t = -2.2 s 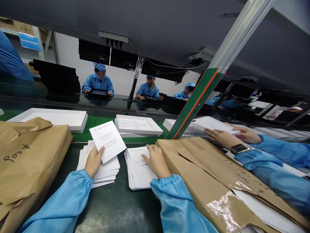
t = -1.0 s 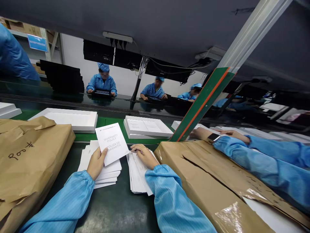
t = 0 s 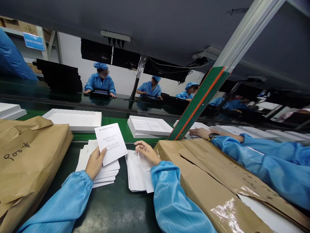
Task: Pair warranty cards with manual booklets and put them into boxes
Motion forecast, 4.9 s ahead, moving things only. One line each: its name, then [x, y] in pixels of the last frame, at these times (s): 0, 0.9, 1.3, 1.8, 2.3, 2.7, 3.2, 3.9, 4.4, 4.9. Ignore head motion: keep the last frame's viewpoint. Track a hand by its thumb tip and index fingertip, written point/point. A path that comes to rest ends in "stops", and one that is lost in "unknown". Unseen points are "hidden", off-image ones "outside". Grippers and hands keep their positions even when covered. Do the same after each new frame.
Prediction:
white warranty policy card: [111, 143] [112, 143] [110, 144] [109, 144] [109, 143] [101, 142] [108, 141] [103, 121] [96, 120] [96, 120]
white manual booklet: [148, 171] [148, 173] [151, 177] [152, 175] [151, 132] [119, 139] [120, 139] [123, 137] [124, 139] [122, 119]
left hand: [106, 148]/[107, 143] [107, 148]/[107, 143] [107, 148]/[108, 144] [106, 148]/[108, 143] [104, 147]/[105, 139] [108, 147]/[106, 137] [107, 147]/[105, 138] [93, 123]/[94, 124] [82, 121]/[77, 117] [90, 143]/[92, 141]
right hand: [138, 147]/[136, 144] [144, 156]/[142, 149] [159, 200]/[154, 188] [155, 197]/[152, 188] [159, 146]/[157, 140] [115, 156]/[109, 150] [128, 148]/[124, 147] [133, 145]/[127, 144] [129, 145]/[129, 144] [128, 124]/[128, 121]

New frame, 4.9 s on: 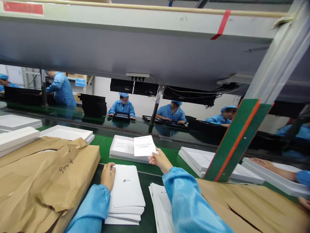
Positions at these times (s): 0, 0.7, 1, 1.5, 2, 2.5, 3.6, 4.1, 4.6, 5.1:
white manual booklet: [144, 146] [179, 159] stops
white warranty policy card: [126, 186] [126, 186] [125, 186] [125, 181] [133, 169] [126, 172] [129, 176] [131, 183] [126, 175] [130, 171]
white manual booklet: [186, 220] [186, 220] [186, 220] [186, 220] [186, 220] [180, 220] [179, 214] [142, 172] [140, 174] [146, 176]
left hand: [114, 168]/[116, 166] [113, 168]/[115, 165] [118, 175]/[117, 168] [122, 178]/[120, 171] [132, 175]/[133, 167] [119, 170]/[120, 166] [122, 173]/[123, 169] [126, 174]/[128, 169] [128, 173]/[127, 167] [131, 174]/[133, 169]
right hand: [152, 153]/[151, 150] [150, 159]/[149, 155] [138, 200]/[137, 192] [136, 201]/[130, 186] [140, 210]/[135, 195] [167, 207]/[161, 188] [192, 226]/[187, 230] [155, 190]/[147, 178] [146, 192]/[146, 174] [150, 184]/[145, 184]

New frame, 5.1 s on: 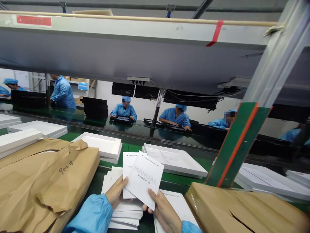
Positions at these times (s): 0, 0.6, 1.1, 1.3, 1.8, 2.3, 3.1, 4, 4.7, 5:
white manual booklet: [145, 179] [139, 180] stops

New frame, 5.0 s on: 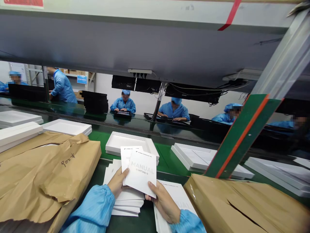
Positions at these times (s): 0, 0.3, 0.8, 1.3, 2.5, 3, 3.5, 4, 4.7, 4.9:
white warranty policy card: [126, 162] [127, 162] [132, 161] [134, 143] [146, 148] stops
white manual booklet: [141, 172] [141, 172] [151, 171] [185, 165] hidden [161, 151] stops
white warranty policy card: hidden hidden hidden [127, 181] [127, 181] [126, 180] [146, 163] [127, 164] stops
white manual booklet: [178, 203] [178, 203] [178, 203] [178, 203] [178, 203] [178, 203] [178, 203] [171, 207] [176, 213] [175, 213]
left hand: [129, 168]/[130, 163] [129, 168]/[130, 163] [130, 169]/[132, 165] [126, 143]/[126, 145] [118, 158]/[120, 158] [125, 175]/[124, 167] [139, 178]/[137, 165] [130, 169]/[129, 163] [131, 171]/[131, 164] [132, 171]/[131, 164]
right hand: [150, 180]/[144, 178] [150, 180]/[144, 177] [150, 178]/[146, 177] [165, 173]/[160, 176] unknown

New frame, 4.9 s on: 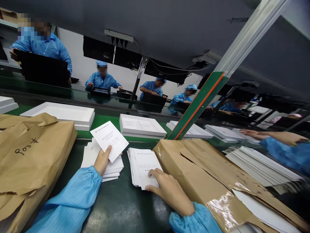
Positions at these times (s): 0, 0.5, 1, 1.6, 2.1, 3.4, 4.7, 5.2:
white warranty policy card: [109, 140] [110, 140] [114, 142] [107, 137] [113, 138] [113, 134] [113, 135] [112, 130]
white manual booklet: [147, 168] [149, 168] [135, 135] [124, 137] [129, 139] [129, 138] [128, 140] [130, 138]
left hand: [112, 145]/[112, 140] [113, 146]/[113, 140] [116, 148]/[117, 143] [114, 145]/[115, 140] [116, 148]/[117, 145] [111, 144]/[111, 140] [113, 145]/[113, 143] [106, 140]/[103, 139]
right hand: [148, 187]/[149, 179] [150, 180]/[149, 181] [147, 145]/[143, 140] [131, 147]/[135, 137] [134, 146]/[129, 147] [130, 147]/[127, 150] [130, 149]/[128, 152] [131, 148]/[128, 149]

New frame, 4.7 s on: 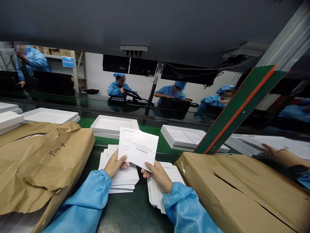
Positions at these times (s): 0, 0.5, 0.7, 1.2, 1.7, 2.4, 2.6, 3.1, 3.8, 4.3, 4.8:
white warranty policy card: [126, 144] [125, 139] [117, 127] [114, 124] stops
white manual booklet: [143, 150] [145, 149] [148, 150] [145, 151] [137, 129] stops
white warranty policy card: [123, 172] [123, 172] [123, 172] [123, 172] [123, 172] [123, 172] [123, 172] [123, 162] [125, 162] [134, 149] [131, 153]
white manual booklet: [171, 181] [171, 181] [171, 181] [171, 181] [171, 181] [171, 181] [171, 181] [171, 181] [171, 181] [171, 181] [171, 188]
left hand: [127, 154]/[127, 152] [120, 148]/[118, 148] [111, 134]/[109, 135] [105, 129]/[102, 126] [119, 144]/[121, 145] [113, 144]/[116, 144] [111, 147]/[113, 145] [117, 156]/[116, 149] [119, 157]/[121, 152] [129, 155]/[132, 149] [126, 156]/[127, 150]
right hand: [145, 160]/[144, 164] [147, 159]/[144, 160] [148, 159]/[145, 159] [146, 159]/[145, 158] [144, 134]/[143, 132] [140, 140]/[138, 136] [137, 163]/[135, 157] [136, 169]/[137, 155] [132, 173]/[129, 157] [131, 179]/[127, 161] [170, 223]/[162, 188]

